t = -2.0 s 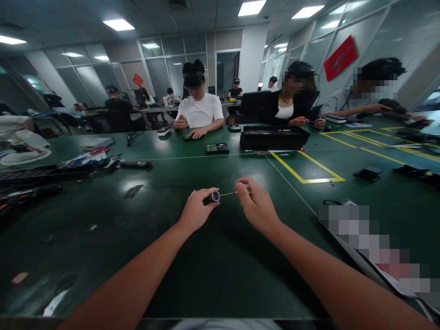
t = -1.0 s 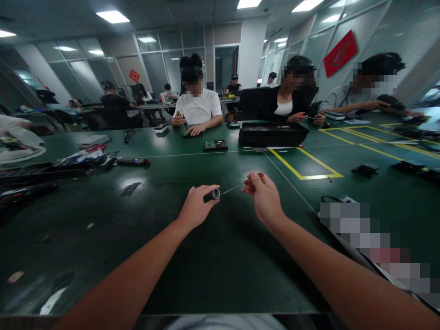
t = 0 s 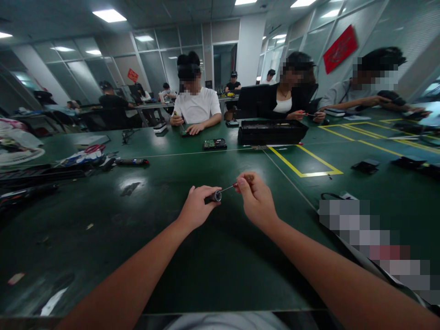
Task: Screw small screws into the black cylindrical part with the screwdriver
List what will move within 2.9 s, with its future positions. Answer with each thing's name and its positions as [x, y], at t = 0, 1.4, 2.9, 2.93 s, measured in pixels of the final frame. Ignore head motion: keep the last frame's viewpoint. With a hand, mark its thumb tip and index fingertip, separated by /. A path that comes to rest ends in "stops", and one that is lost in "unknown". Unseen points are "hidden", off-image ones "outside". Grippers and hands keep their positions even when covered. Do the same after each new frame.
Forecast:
black cylindrical part with silver rim: [214, 196] [212, 193] [200, 185] [201, 186]
left hand: [217, 202]/[222, 189] [217, 199]/[220, 186] [208, 186]/[206, 180] [209, 185]/[207, 181]
right hand: [240, 178]/[237, 182] [241, 179]/[240, 178] [243, 178]/[247, 170] [243, 178]/[247, 170]

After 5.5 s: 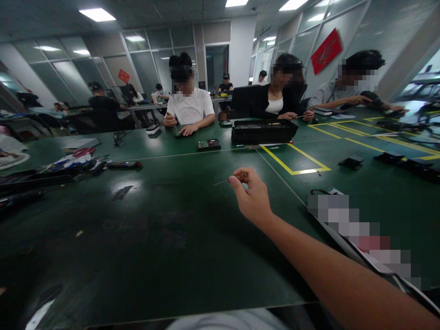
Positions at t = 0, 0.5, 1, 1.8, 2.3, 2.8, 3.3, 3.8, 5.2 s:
black cylindrical part with silver rim: hidden hidden [61, 204] [209, 191] stops
right hand: [231, 178]/[232, 176] [231, 178]/[231, 177] [228, 178]/[229, 175] [243, 171]/[238, 174] [233, 177]/[231, 180] [231, 181]/[228, 178] [231, 177]/[227, 182] [233, 180]/[228, 177] [229, 180]/[226, 181]

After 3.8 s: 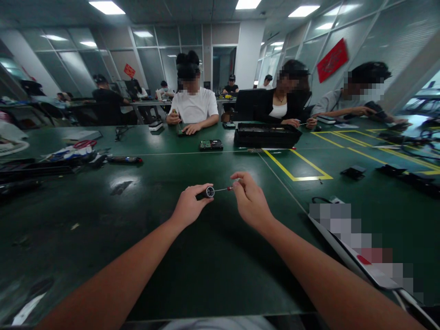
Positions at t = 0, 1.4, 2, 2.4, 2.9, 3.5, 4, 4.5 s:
small screwdriver with red and amber handle: [230, 188] [228, 186] [238, 183] [236, 184] [233, 187] [241, 183] [246, 168] [246, 169]
black cylindrical part with silver rim: [206, 192] [207, 193] [211, 195] [211, 194] [209, 194] [210, 194] [201, 182] hidden
left hand: [211, 198]/[215, 184] [211, 198]/[214, 186] [214, 200]/[219, 189] [215, 200]/[218, 187] [213, 199]/[216, 187] [211, 198]/[216, 187] [206, 185]/[206, 173] [227, 184]/[225, 179]
right hand: [235, 182]/[230, 179] [231, 182]/[228, 183] [245, 173]/[241, 178] [242, 174]/[238, 179] [238, 178]/[234, 183] [249, 171]/[244, 177] [247, 172]/[247, 165] [248, 172]/[245, 166]

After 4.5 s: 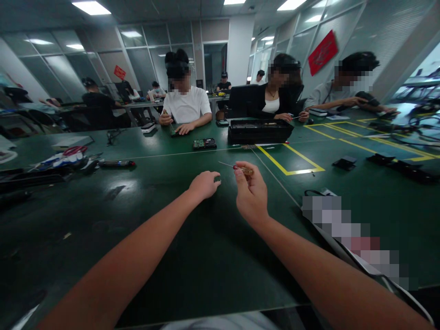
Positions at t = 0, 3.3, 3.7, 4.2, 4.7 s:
small screwdriver with red and amber handle: [236, 167] [228, 174] [228, 178] [230, 184] [225, 185]
black cylindrical part with silver rim: hidden hidden [156, 188] [202, 197] [201, 196]
right hand: [237, 171]/[235, 164] [230, 174]/[228, 171] [229, 172]/[227, 176] [236, 173]/[232, 178] [227, 177]/[226, 180]

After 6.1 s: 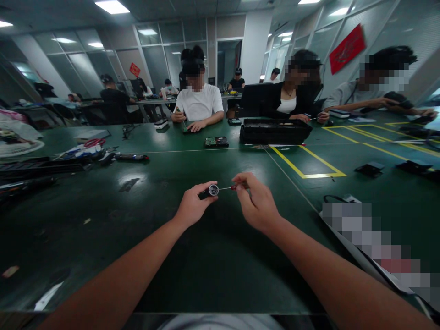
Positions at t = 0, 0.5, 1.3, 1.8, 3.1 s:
small screwdriver with red and amber handle: [234, 187] [234, 187] [245, 181] [239, 184] [250, 173]
black cylindrical part with silver rim: [210, 191] [211, 192] [212, 193] [214, 195] [223, 197]
left hand: [216, 197]/[218, 182] [216, 198]/[218, 183] [216, 197]/[219, 183] [218, 199]/[222, 187] [229, 202]/[229, 198]
right hand: [238, 184]/[232, 182] [238, 183]/[232, 175] [251, 170]/[248, 177] [245, 176]/[242, 181] [254, 169]/[254, 170]

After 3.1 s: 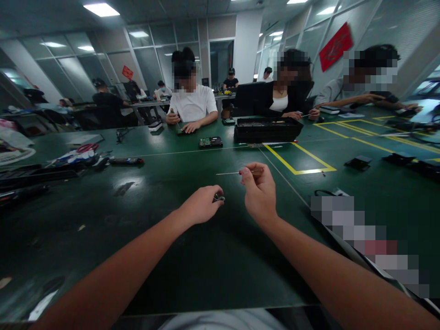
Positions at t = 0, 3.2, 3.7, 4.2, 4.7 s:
black cylindrical part with silver rim: hidden hidden hidden [44, 207] [193, 184]
right hand: [244, 169]/[245, 169] [237, 171]/[237, 174] [237, 172]/[237, 174] [237, 172]/[237, 173] [247, 167]/[243, 168]

